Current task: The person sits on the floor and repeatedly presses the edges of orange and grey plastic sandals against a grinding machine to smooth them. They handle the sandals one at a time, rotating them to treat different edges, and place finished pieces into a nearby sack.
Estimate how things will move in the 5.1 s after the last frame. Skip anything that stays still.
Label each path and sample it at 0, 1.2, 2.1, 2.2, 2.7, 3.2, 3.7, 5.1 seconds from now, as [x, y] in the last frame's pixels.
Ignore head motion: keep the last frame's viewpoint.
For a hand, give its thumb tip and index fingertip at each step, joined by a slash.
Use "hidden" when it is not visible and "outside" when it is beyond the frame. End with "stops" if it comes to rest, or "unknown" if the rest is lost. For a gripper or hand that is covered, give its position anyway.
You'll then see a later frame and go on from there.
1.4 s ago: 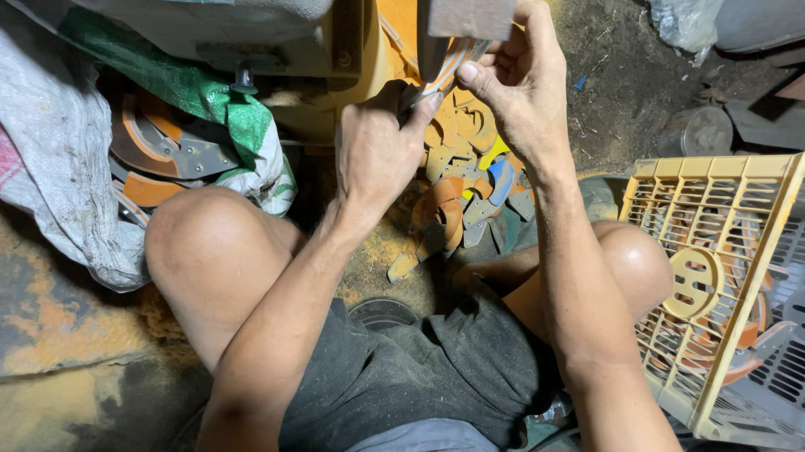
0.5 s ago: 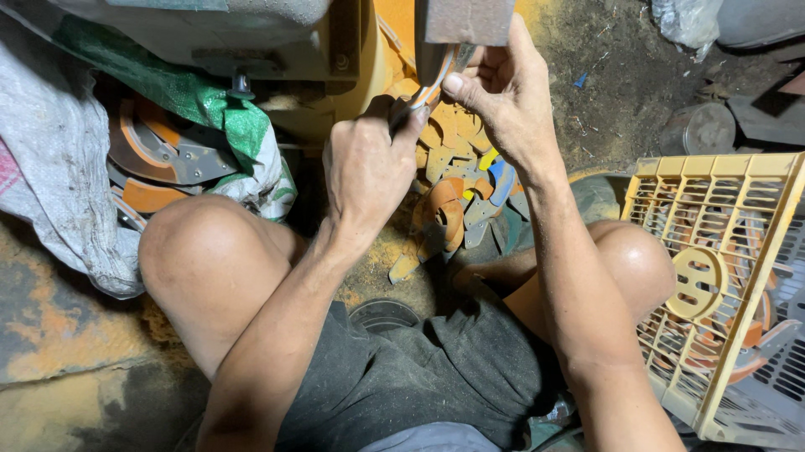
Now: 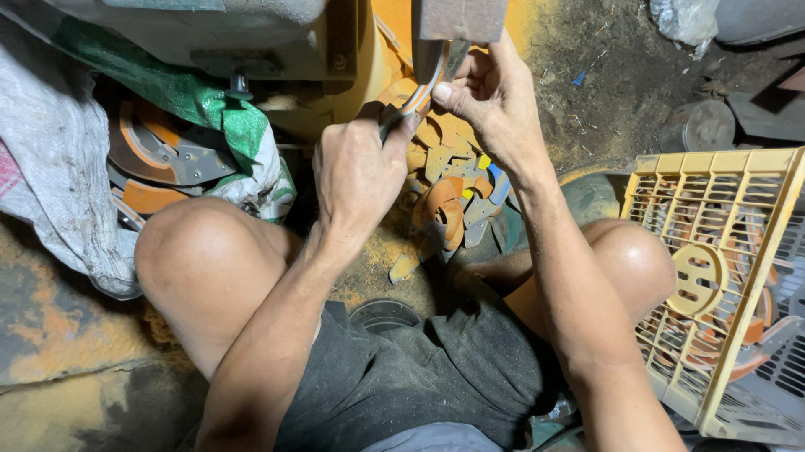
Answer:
curved dark grey and orange sandal piece: [428, 95] [412, 111] [432, 83] [429, 81] [411, 116] [444, 119] [440, 92] [432, 100]
left hand: [412, 117]/[398, 123] [392, 138]/[377, 147] [410, 110]/[401, 121] [406, 105]/[397, 110] [387, 139]/[382, 148] [405, 133]/[394, 128] [404, 102]/[409, 109] [386, 102]/[389, 117]
right hand: [430, 91]/[453, 24] [420, 118]/[434, 84] [442, 80]/[462, 31] [440, 77]/[457, 34] [425, 114]/[437, 85] [457, 99]/[466, 62] [457, 81]/[467, 13] [438, 101]/[474, 31]

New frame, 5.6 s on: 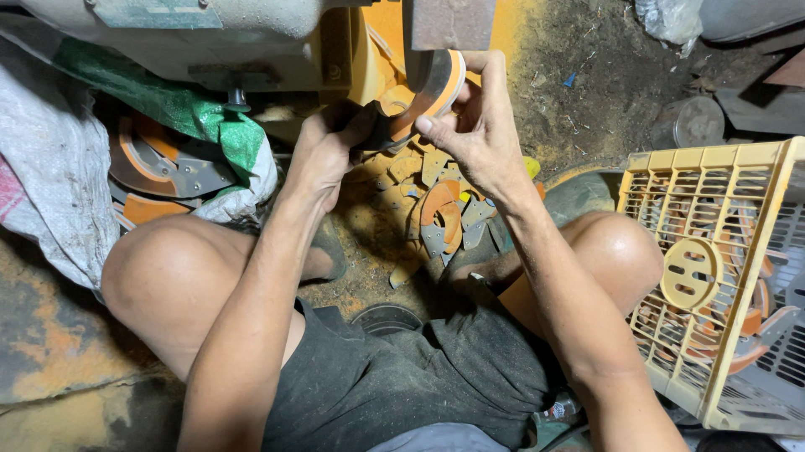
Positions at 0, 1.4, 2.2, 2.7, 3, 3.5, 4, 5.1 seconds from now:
curved dark grey and orange sandal piece: [413, 117] [429, 111] [239, 152] [149, 149] stops
curved orange sandal piece with grey end: [447, 215] [447, 215] [447, 215] [451, 199] [454, 201] [472, 136] [475, 108] [488, 106]
left hand: [371, 113]/[377, 117] [373, 120]/[374, 105] [184, 161]/[181, 151] [154, 169]/[125, 169] [241, 151]/[218, 152] [473, 187]/[447, 167] [494, 160]/[506, 159] [499, 156]/[510, 157]
right hand: [416, 120]/[447, 65] [431, 123]/[454, 48] [431, 181]/[442, 149] [438, 216]/[427, 197] [420, 209]/[436, 196] [480, 95]/[459, 95] [447, 81]/[438, 62] [461, 63]/[452, 68]

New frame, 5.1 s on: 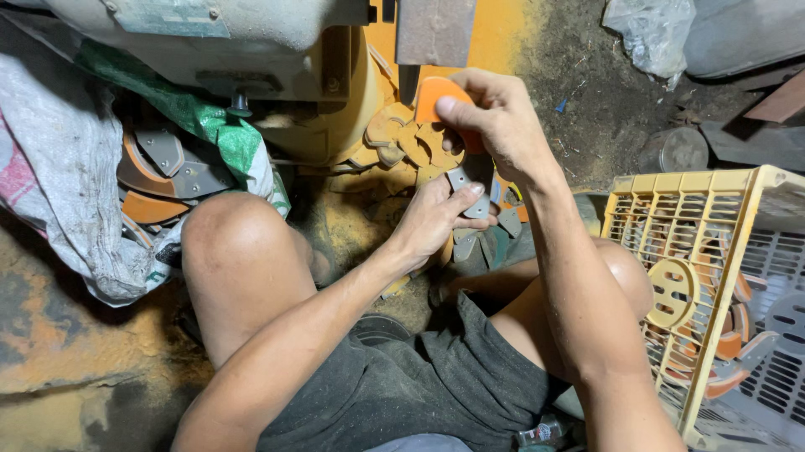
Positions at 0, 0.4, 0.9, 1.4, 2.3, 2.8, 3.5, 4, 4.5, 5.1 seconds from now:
curved orange sandal piece with grey end: [469, 136] [446, 134] [446, 128] [451, 126] [439, 130] [434, 124] [427, 112] [427, 103] [425, 98] [438, 164]
left hand: [480, 181]/[490, 182] [449, 179]/[453, 142] [476, 169]/[471, 163] [475, 192]/[479, 181] [476, 182]/[467, 199] [459, 187]/[455, 208] [444, 173]/[443, 194] [441, 161]/[441, 185] [437, 148]/[434, 174] [385, 153]/[376, 129]
right hand: [446, 97]/[438, 100] [452, 138]/[452, 103] [445, 114]/[433, 83] [445, 107]/[436, 78] [436, 110]/[427, 77] [434, 106]/[431, 73] [433, 97]/[434, 67] [438, 90]/[438, 66] [438, 87]/[438, 59] [476, 175]/[449, 148]

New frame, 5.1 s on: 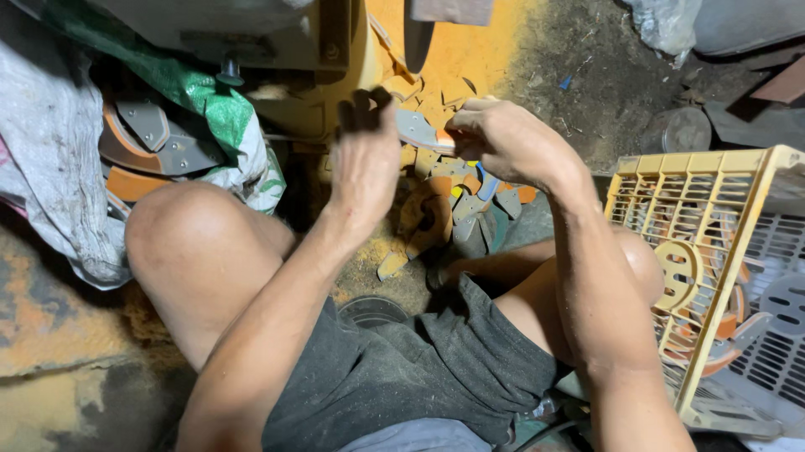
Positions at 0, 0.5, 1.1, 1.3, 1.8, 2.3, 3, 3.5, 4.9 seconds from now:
curved orange sandal piece with grey end: [440, 141] [466, 69] [447, 53] [444, 51] [441, 54] [439, 60] [437, 68] [434, 72] [456, 99]
left hand: [384, 129]/[374, 103] [454, 109]/[459, 103] [440, 78]/[445, 87] [441, 76]/[447, 84] [442, 72]/[457, 77] [447, 75]/[454, 79] [455, 85]/[468, 95] [454, 98]/[469, 100] [468, 161]/[461, 138]
right hand: [479, 153]/[452, 124] [494, 46]/[489, 65] [481, 33]/[466, 39] [480, 33]/[465, 42] [473, 17]/[475, 41] [464, 24]/[481, 44] [449, 34]/[444, 17] [434, 39]/[432, 23] [464, 80]/[461, 93]

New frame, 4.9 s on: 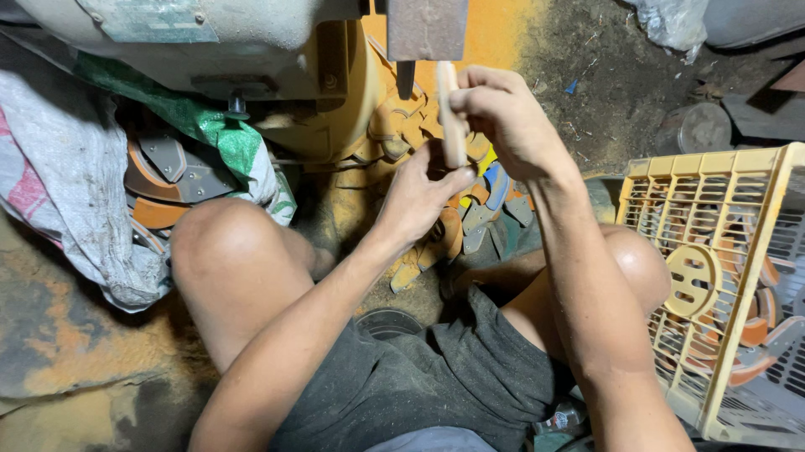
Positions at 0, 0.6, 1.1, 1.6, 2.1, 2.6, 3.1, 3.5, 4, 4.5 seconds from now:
curved orange sandal piece with grey end: [450, 116] [437, 121] [425, 86] [417, 86] [416, 91] [412, 99] [408, 105] [406, 111] [403, 124] [431, 127]
left hand: [466, 175]/[459, 152] [408, 155]/[399, 137] [404, 116]/[392, 122] [403, 120]/[393, 133] [401, 122]/[391, 134] [395, 123]/[384, 137] [391, 130]/[378, 140] [388, 133]/[375, 144] [384, 148]/[374, 161] [393, 143]/[380, 137]
right hand: [456, 98]/[455, 110] [498, 65]/[459, 93] [430, 87]/[452, 32] [426, 78]/[447, 41] [424, 84]/[440, 28] [417, 91]/[430, 39] [415, 97]/[424, 48] [414, 103]/[423, 71] [411, 121]/[416, 94] [441, 114]/[445, 78]

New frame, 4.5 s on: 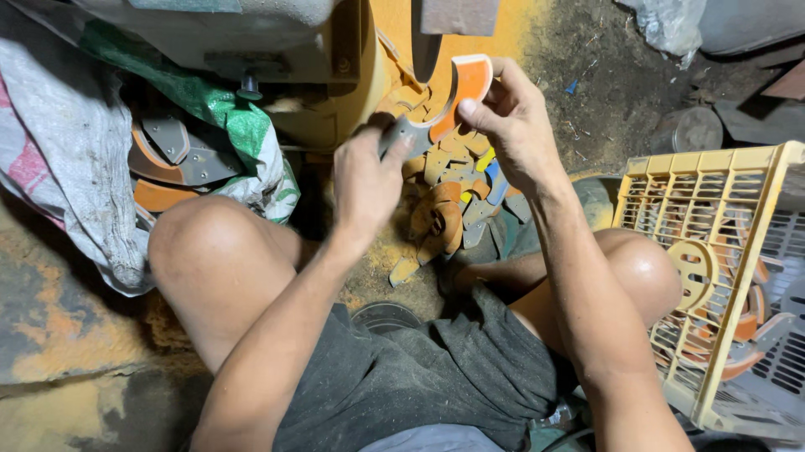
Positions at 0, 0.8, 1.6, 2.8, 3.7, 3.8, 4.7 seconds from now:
curved orange sandal piece with grey end: [448, 118] [436, 91] [428, 97] [428, 114] [413, 140] [341, 157] [151, 171]
left hand: [409, 133]/[396, 127] [402, 99]/[407, 114] [396, 97]/[393, 113] [386, 107]/[382, 124] [366, 141]/[360, 121] [305, 131]/[297, 119] [298, 201]/[286, 196]
right hand: [460, 105]/[464, 69] [451, 79]/[461, 21] [439, 93]/[464, 22] [429, 116]/[457, 55] [423, 148]/[435, 101] [417, 164]/[424, 120] [441, 233]/[454, 217]

